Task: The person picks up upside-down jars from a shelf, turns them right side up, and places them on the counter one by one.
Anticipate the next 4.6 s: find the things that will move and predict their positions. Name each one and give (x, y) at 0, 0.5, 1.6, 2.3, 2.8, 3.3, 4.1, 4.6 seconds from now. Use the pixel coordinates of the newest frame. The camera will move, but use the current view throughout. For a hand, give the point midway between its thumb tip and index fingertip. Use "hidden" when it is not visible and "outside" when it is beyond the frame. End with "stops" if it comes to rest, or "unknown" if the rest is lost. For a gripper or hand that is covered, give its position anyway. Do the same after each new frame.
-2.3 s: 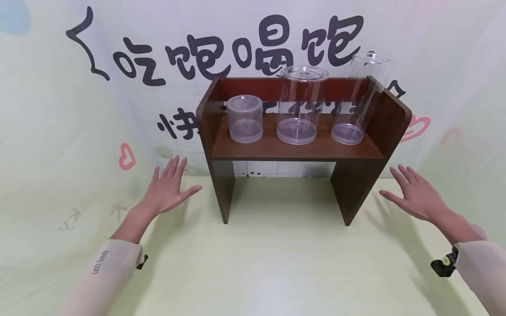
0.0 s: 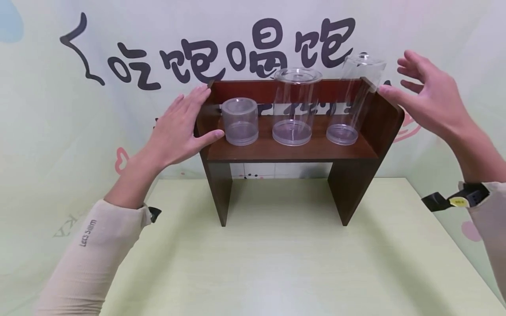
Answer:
tall narrow clear jar: (353, 100) (353, 100) (362, 100) (373, 113) (358, 147) (336, 169) (313, 186) (303, 184)
right hand: (387, 71) (371, 61) (369, 61) (386, 79) (369, 117) (346, 140) (336, 164) (335, 167)

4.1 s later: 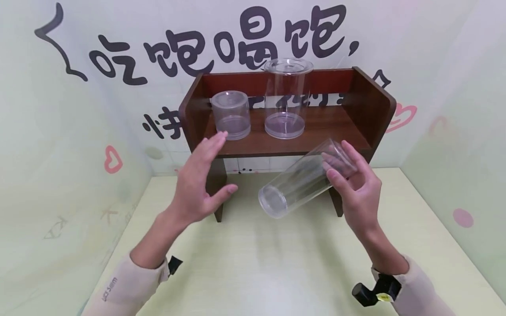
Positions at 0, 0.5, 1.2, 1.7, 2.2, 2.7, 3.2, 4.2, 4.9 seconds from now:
tall narrow clear jar: (307, 180) (297, 179) (284, 184) (276, 188) (255, 195) (237, 204) (220, 211) (194, 221) (192, 221)
left hand: (224, 161) (251, 192) (249, 196) (237, 198) (219, 199) (208, 204) (197, 206) (179, 211) (182, 208)
right hand: (328, 156) (328, 160) (312, 168) (315, 172) (327, 152) (353, 119) (361, 97) (353, 97) (352, 95)

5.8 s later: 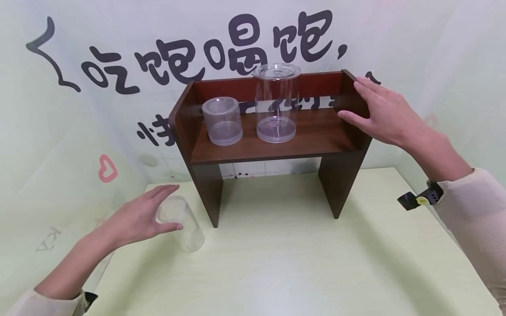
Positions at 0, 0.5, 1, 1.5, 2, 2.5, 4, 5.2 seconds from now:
short frosted clear jar: (223, 121) (223, 121) (223, 121) (223, 121) (223, 121) (225, 121) (233, 138) (263, 176)
left hand: (175, 206) (192, 191) (211, 134) (217, 106) (216, 102) (218, 106) (222, 127) (239, 166)

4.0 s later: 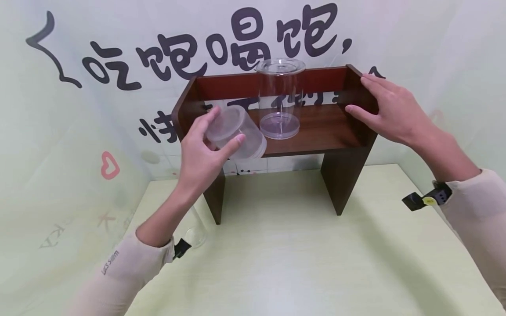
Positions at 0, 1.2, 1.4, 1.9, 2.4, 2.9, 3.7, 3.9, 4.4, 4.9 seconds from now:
short frosted clear jar: (236, 134) (267, 173) (267, 176) (272, 183) (277, 188) (285, 193) (312, 211) (318, 217) (333, 227) (341, 232)
left hand: (224, 123) (242, 164) (244, 167) (252, 176) (257, 180) (249, 178) (214, 124) (206, 105) (190, 95) (194, 100)
right hand: (347, 92) (313, 144) (298, 160) (281, 185) (282, 189) (291, 193) (302, 208) (308, 212) (321, 220) (326, 225)

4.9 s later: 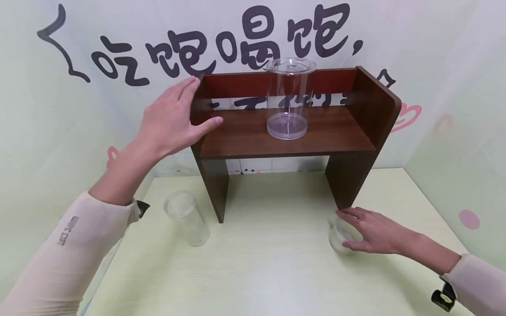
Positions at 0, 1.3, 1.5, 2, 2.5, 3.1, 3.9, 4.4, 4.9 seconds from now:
large wide clear jar: (289, 99) (289, 99) (289, 99) (289, 99) (289, 99) (289, 99) (295, 98) (306, 105) (316, 125)
right hand: (331, 227) (325, 173) (322, 145) (313, 100) (302, 74) (289, 70) (295, 68) (308, 75) (324, 98)

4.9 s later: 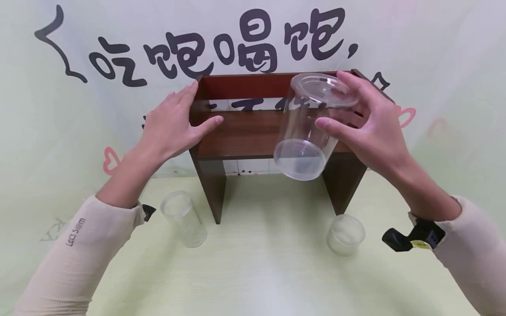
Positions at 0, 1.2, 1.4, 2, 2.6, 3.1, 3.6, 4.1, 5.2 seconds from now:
large wide clear jar: (312, 126) (306, 160) (303, 164) (291, 176) (280, 184) (276, 193) (271, 199) (265, 212) (262, 219)
left hand: (202, 98) (253, 170) (258, 179) (257, 190) (242, 193) (237, 195) (244, 195) (252, 199) (259, 208)
right hand: (319, 99) (329, 136) (329, 143) (315, 159) (306, 169) (329, 139) (354, 108) stops

